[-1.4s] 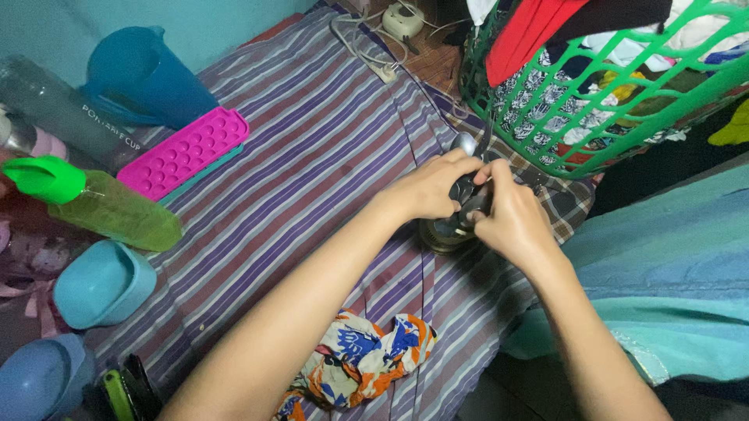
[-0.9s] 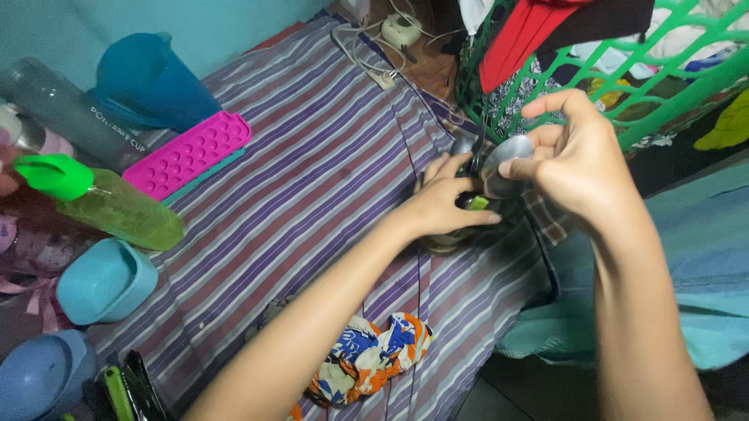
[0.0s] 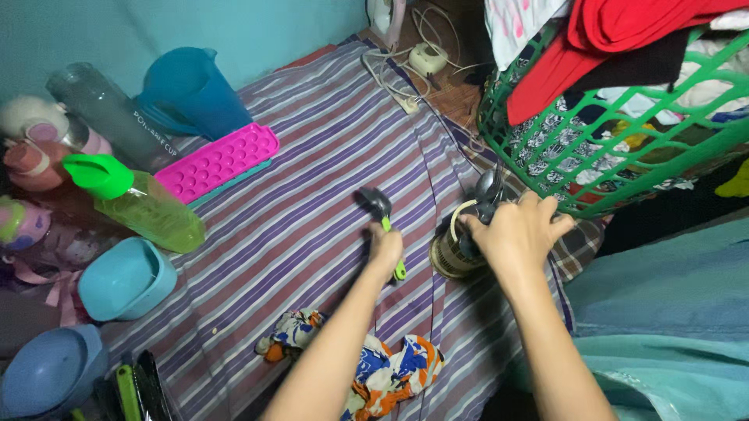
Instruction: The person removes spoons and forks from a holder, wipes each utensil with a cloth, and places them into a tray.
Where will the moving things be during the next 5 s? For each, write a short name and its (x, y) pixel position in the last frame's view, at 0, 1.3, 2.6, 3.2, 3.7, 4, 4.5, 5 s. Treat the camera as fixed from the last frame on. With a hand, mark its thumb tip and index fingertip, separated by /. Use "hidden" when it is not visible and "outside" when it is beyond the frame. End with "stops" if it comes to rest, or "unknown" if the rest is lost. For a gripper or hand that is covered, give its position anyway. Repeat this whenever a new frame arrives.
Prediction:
green-handled spoon: (386, 228) (410, 223) stops
metal spoon: hidden (506, 132) (359, 249) (356, 255) stops
bunch of spoons and forks: (482, 205) (482, 205) (482, 205) (505, 217) (509, 204) (516, 188) (531, 177) (566, 135)
left hand: (395, 232)/(373, 224) (502, 181)/(482, 151) (430, 262)/(372, 206) (480, 279)/(474, 204) (495, 267)/(480, 201) (497, 233)/(485, 184) (514, 214)/(496, 161) (550, 173)/(530, 101)
right hand: (464, 223)/(504, 219) (521, 114)/(535, 119) (578, 209)/(574, 192) (488, 270)/(499, 206) (487, 251)/(518, 197) (498, 229)/(525, 183) (518, 215)/(537, 156) (555, 172)/(579, 105)

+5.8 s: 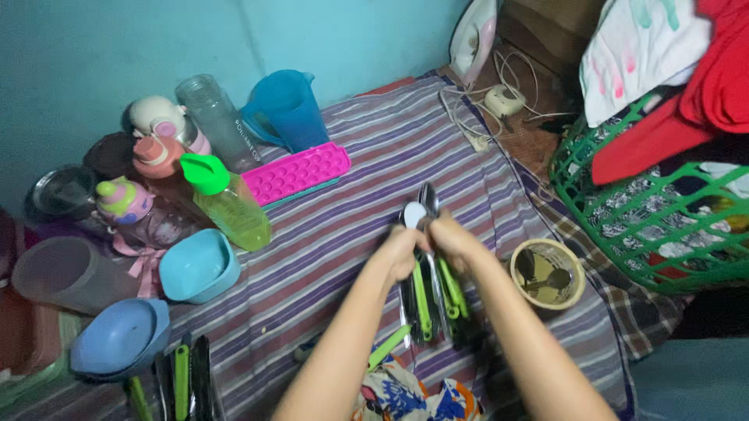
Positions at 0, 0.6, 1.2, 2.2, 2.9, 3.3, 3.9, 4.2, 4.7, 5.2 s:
beige utensil holder: (544, 276) (544, 276) (544, 276) (516, 274) (533, 273) (538, 280) (539, 275) (534, 278) (544, 272) (535, 282)
bunch of spoons and forks: (427, 269) (419, 286) stops
left hand: (426, 244)/(427, 238) (417, 266)/(383, 230) (524, 254)/(533, 244) (425, 265)/(399, 242) (551, 294)/(532, 218) (541, 300)/(533, 222) (543, 299)/(532, 226) stops
right hand: (418, 226)/(413, 226) (435, 260)/(436, 233) (562, 278)/(577, 256) (556, 252)/(561, 241) (543, 269)/(552, 255) (536, 282)/(539, 269) (540, 268)/(545, 266) (546, 266)/(554, 266) (569, 242)/(557, 239) (549, 262)/(554, 263)

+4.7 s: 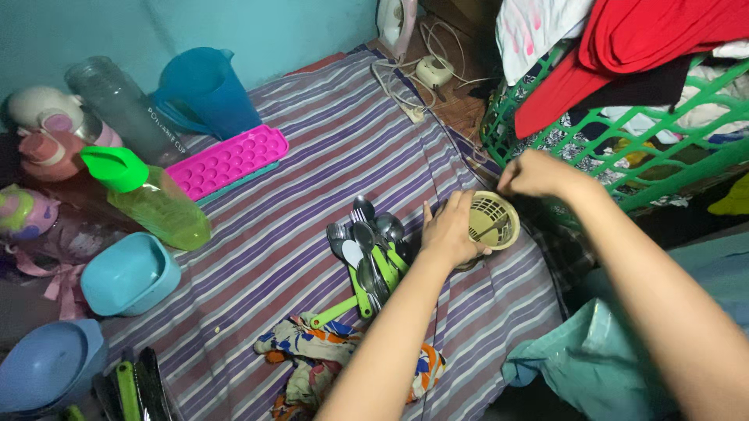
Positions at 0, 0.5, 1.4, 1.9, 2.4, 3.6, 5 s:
beige utensil holder: (486, 227) (479, 238) (480, 227) (460, 236) (536, 220) (503, 239) (503, 239)
floral cloth: (318, 360) (318, 360) (318, 360) (318, 360) (318, 360) (379, 392) (359, 347)
small metal spoon: hidden hidden (435, 187) (355, 255) hidden hidden hidden
large metal spoon: hidden hidden hidden (380, 316) (380, 316) (380, 316) (250, 310)
left hand: (488, 255)/(472, 190) (490, 254)/(475, 193) (435, 207)/(440, 207) (374, 274)/(371, 278) (341, 291)/(335, 292) outside/(349, 383) (247, 270)/(243, 257)
right hand: (507, 199)/(497, 198) (493, 221)/(497, 221) (440, 157)/(424, 164) (440, 246)/(472, 173) (530, 197)/(569, 167) (422, 295)/(404, 313) (360, 261)/(345, 254)

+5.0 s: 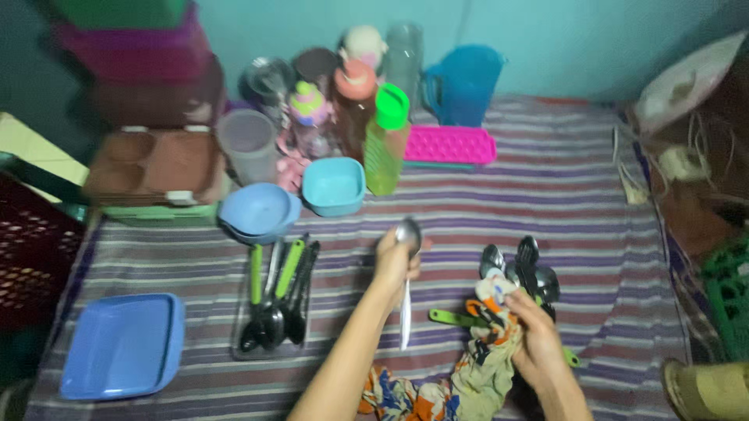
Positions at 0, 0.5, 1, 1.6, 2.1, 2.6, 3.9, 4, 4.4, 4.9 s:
floral cloth: (474, 372) (364, 380) (370, 367) (392, 384) (404, 378) (399, 398) (399, 371) (397, 372) (388, 359) (368, 301)
large metal spoon: (407, 275) (347, 320) (349, 313) (355, 326) (337, 328) (365, 328) (355, 251) (343, 243) (307, 255) (265, 271)
left hand: (414, 242)/(416, 230) (335, 270)/(362, 272) (332, 261)/(366, 267) (340, 263)/(369, 268) (349, 286)/(353, 267) (371, 285)/(379, 278) (355, 214)/(366, 198) (343, 212)/(353, 196) (296, 239)/(301, 233) (284, 300)/(266, 298)
right hand: (511, 299)/(498, 284) (370, 298)/(365, 282) (350, 286)/(346, 272) (375, 260)/(376, 251) (422, 249)/(422, 244) (369, 254)/(373, 248) (371, 242)/(375, 236) (373, 264)/(376, 259) (373, 290)/(369, 287) (305, 207)/(310, 214)

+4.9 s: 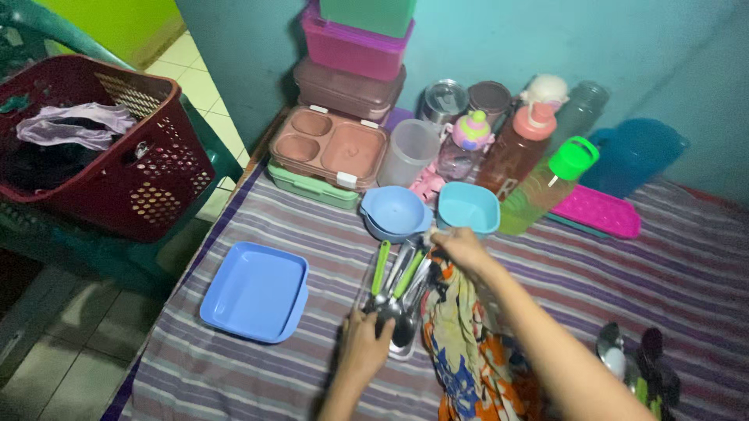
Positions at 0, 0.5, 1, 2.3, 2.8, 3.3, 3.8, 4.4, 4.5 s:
floral cloth: (468, 351) (469, 351) outside (518, 366) (503, 368) (489, 355) (498, 355) (509, 380) (510, 379)
large metal spoon: (401, 287) (405, 293) (404, 306) stops
metal spoon: hidden hidden (560, 393) (485, 289) (480, 280) (482, 272) (503, 257) (509, 247) (507, 246)
left hand: (391, 317)/(374, 309) (397, 325)/(390, 319) (562, 378)/(558, 368) (488, 282)/(491, 280) (468, 277)/(480, 267) (488, 283)/(483, 254) (507, 249)/(521, 252) (507, 242)/(531, 244) (506, 238)/(527, 243)
right hand: (431, 237)/(431, 244) (494, 279)/(487, 272) outside (507, 299)/(518, 292) (496, 284)/(506, 280) (506, 264)/(510, 269) (533, 242)/(531, 244) (530, 251)/(532, 241) (524, 258)/(528, 246)

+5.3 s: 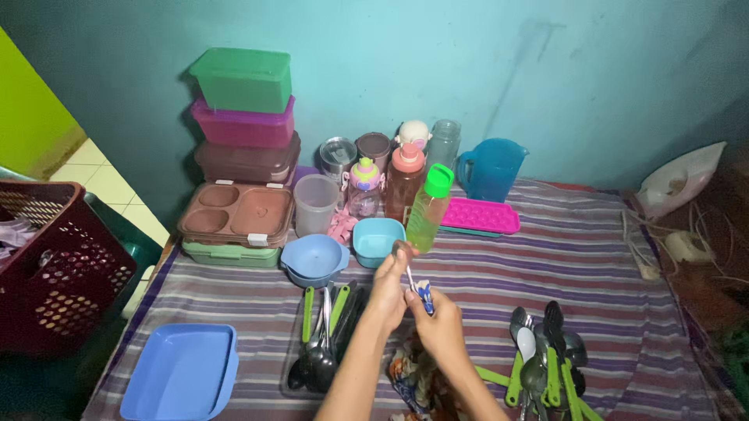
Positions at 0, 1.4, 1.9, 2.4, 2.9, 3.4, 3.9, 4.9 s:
floral cloth: (421, 380) (394, 369) outside outside (478, 375) (456, 370) (451, 358) (454, 365)
metal spoon: (408, 269) (324, 342) stops
green-handled fork: hidden hidden (520, 357) (482, 360) (415, 349) (422, 307) (407, 294) (413, 305)
left hand: (399, 252)/(413, 250) (340, 370)/(327, 344) (530, 401)/(510, 394) (469, 379)/(470, 371) (403, 372)/(406, 362) (407, 335)/(415, 321) (394, 332)/(401, 315) (400, 338)/(400, 328)
right hand: (411, 295)/(416, 298) (371, 313)/(370, 316) outside/(551, 416) (575, 398)/(553, 388) (486, 308)/(485, 302) (444, 251)/(443, 242) (435, 236)/(437, 232) (442, 252)/(443, 246)

